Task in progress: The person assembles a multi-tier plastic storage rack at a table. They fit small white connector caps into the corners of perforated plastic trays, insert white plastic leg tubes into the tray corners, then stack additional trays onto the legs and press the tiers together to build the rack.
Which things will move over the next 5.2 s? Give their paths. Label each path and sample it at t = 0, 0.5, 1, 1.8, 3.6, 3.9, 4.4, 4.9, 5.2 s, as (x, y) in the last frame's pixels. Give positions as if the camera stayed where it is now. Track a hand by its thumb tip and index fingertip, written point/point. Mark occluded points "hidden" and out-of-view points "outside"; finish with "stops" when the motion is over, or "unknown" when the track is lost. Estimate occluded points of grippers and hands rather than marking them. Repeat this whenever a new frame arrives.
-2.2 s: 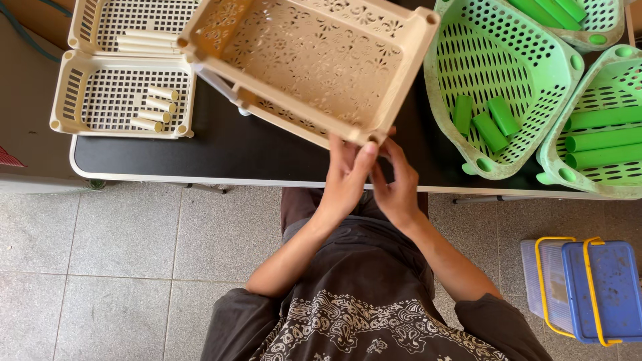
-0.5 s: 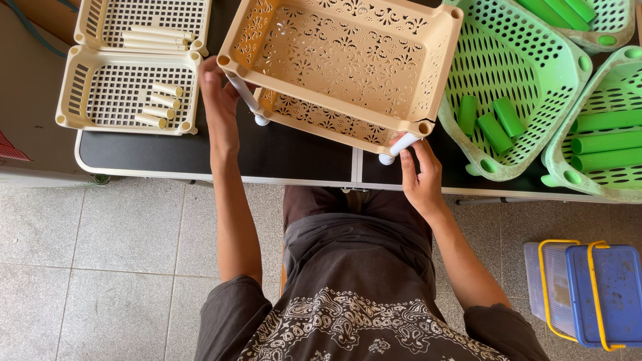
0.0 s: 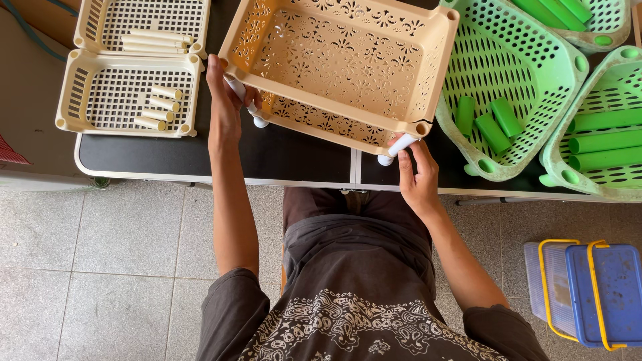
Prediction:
tan two-tier plastic rack: (337, 68) (340, 71) (340, 69) (324, 76) (325, 79) (326, 80) (327, 80) (330, 80) (332, 83)
left hand: (208, 61)/(249, 70) (214, 61)/(252, 80) (217, 62)/(246, 75) (209, 116)/(233, 121) (238, 139)/(254, 139) (237, 137)/(254, 139) (238, 139)/(255, 140) (243, 141)/(259, 137) (245, 143)/(259, 143)
right hand: (400, 150)/(398, 134) (401, 151)/(397, 137) (400, 151)/(397, 136) (442, 128)/(431, 121) unknown

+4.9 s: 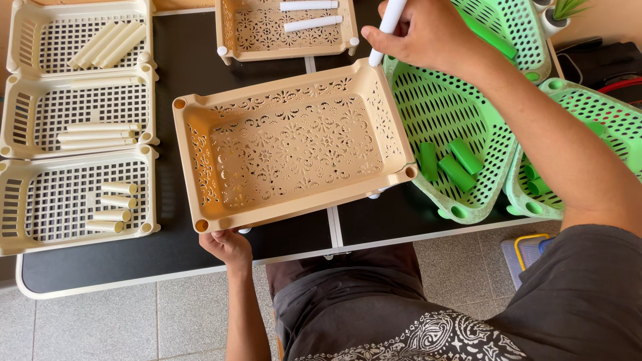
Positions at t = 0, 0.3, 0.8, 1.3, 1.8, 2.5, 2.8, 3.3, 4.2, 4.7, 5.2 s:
white leg tube: (387, 27) (389, 28) (388, 35) (388, 38) (395, 31) (388, 42) (377, 48) stops
white leg tube: hidden hidden hidden hidden hidden hidden hidden hidden outside (375, 38) (448, 108)
left hand: (215, 235)/(230, 219) (217, 235)/(232, 224) (217, 236)/(231, 224) (218, 233)/(234, 221) (220, 241)/(232, 225) (227, 238)/(240, 226) (227, 237)/(240, 227) (229, 234)/(242, 224) (223, 231)/(233, 221) (217, 225)/(229, 216) (218, 230)/(228, 221)
right hand: (368, 40)/(391, 36) (384, 33)/(380, 29) (375, 35)/(384, 42) (368, 15)/(397, 33) outside/(404, 25) outside/(395, 35) outside (315, 52)/(315, 54) outside unknown

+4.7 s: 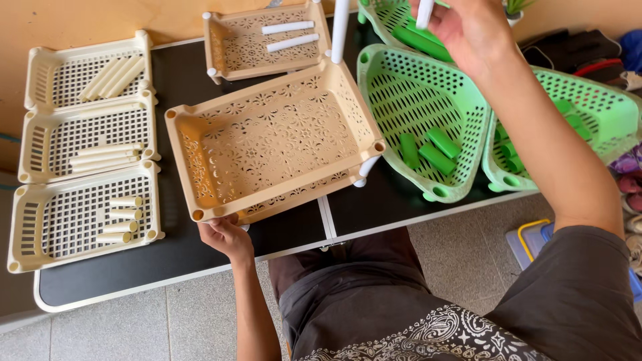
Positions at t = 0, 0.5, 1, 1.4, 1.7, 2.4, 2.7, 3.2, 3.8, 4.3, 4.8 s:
tan two-tier plastic rack: (275, 145) (279, 148) (278, 151) (278, 150) (276, 148) (276, 150) (276, 153) (275, 157) (273, 165) (272, 158) (278, 153)
white leg tube: (340, 43) (413, 96) (403, 109) (399, 113) (402, 121) (399, 134) (399, 136) (395, 142) (393, 143) (391, 138) (391, 138)
left hand: (210, 221)/(223, 216) (210, 224)/(222, 219) (209, 225)/(221, 218) (212, 226)/(223, 214) (212, 224)/(222, 214) (211, 226)/(222, 218) (212, 228)/(223, 220) (210, 229)/(221, 218) (210, 229)/(221, 217) (212, 236)/(221, 221) (218, 235)/(231, 229)

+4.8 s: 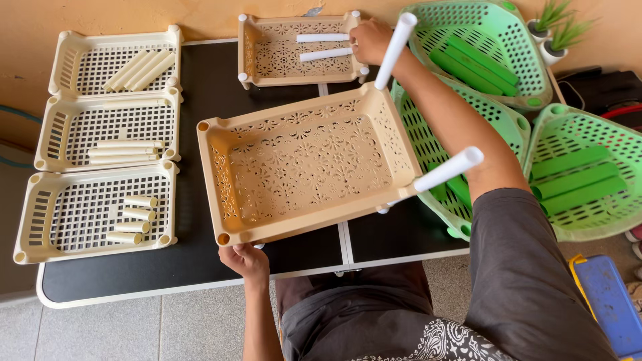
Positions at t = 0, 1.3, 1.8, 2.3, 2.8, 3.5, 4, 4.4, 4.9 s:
tan two-tier plastic rack: (309, 168) (307, 194) (307, 194) (307, 194) (312, 189) (312, 173) (312, 171) stops
white leg tube: (447, 169) (447, 169) (447, 169) (447, 169) (452, 183) (450, 172) (450, 174) stops
white leg tube: (327, 54) hidden (301, 40) (169, 81) (171, 102) (175, 99) (186, 100) (187, 105) (186, 105)
left hand: (237, 245)/(248, 238) (161, 269)/(196, 232) (125, 95)/(153, 27) (113, 31)/(125, 75) (128, 49)/(146, 82) (162, 54)/(177, 94) (153, 65)/(180, 80) (164, 73)/(182, 88) (170, 86)/(188, 86)

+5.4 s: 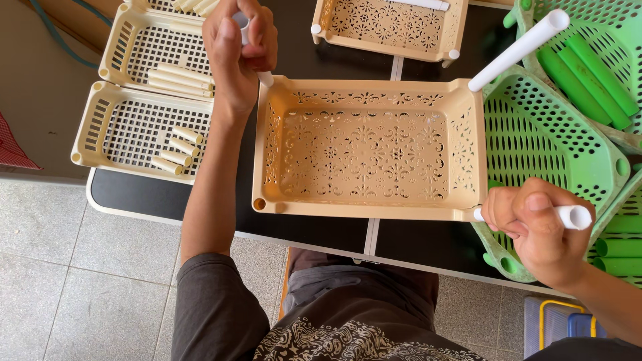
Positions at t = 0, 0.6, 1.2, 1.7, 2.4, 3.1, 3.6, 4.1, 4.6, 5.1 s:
tan two-tier plastic rack: (367, 150) (371, 157) (364, 162) (363, 171) (362, 163) (353, 177) (360, 189) (360, 189) (360, 189) (365, 187)
white leg tube: (532, 215) (538, 230) (524, 231) (519, 232) (519, 232) (519, 232) (519, 232) (519, 232) (519, 232) (538, 237)
white leg tube: (253, 50) (256, 62) (249, 60) (241, 59) (240, 61) (219, 44) (245, 51) stops
white leg tube: (421, 3) (421, 3) (421, 3) (421, 3) (407, 10) (426, 36) (505, 147) (270, 319) (213, 208) (219, 200)
left hand: (227, 22)/(252, 39) (261, 15)/(239, 55) (247, 13)/(226, 51) (235, 15)/(217, 56) (231, 11)/(216, 54) outside/(215, 37) outside outside (151, 218)/(194, 208) (160, 214)/(200, 203)
right hand: (534, 197)/(530, 228) (536, 222)/(538, 245) (522, 226)/(518, 244) (511, 2)/(493, 7) (415, 27)/(415, 7) unknown

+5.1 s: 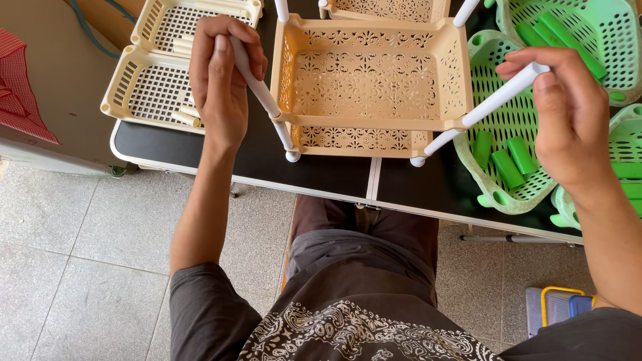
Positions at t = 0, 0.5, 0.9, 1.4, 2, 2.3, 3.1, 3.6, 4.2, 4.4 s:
tan two-tier plastic rack: (369, 84) (368, 84) (370, 84) (369, 82) (370, 84) (368, 84) (361, 88) (365, 85) (359, 88) (356, 91)
white leg tube: (255, 77) (262, 80) (269, 81) (267, 82) (268, 88) (266, 88) (259, 100) (260, 93) (256, 93) (252, 97)
tan perforated tray with white caps: (384, 8) (384, 8) (384, 8) (384, 8) (384, 8) (384, 8) (384, 8) outside outside outside
left hand: (222, 43)/(250, 46) (238, 49)/(265, 51) (252, 52)/(273, 60) (254, 53)/(267, 71) (259, 61)/(266, 82) (254, 57)/(263, 80) (241, 71)/(255, 96) (249, 77)/(258, 94) (238, 67)/(251, 90) (230, 66)/(254, 82)
right hand: (542, 73)/(519, 64) (531, 76)/(514, 69) (531, 58)/(518, 74) (532, 60)/(519, 77) (534, 61)/(523, 78) (533, 61)/(517, 78) outside/(466, 18) (436, 12)/(439, 25) outside outside

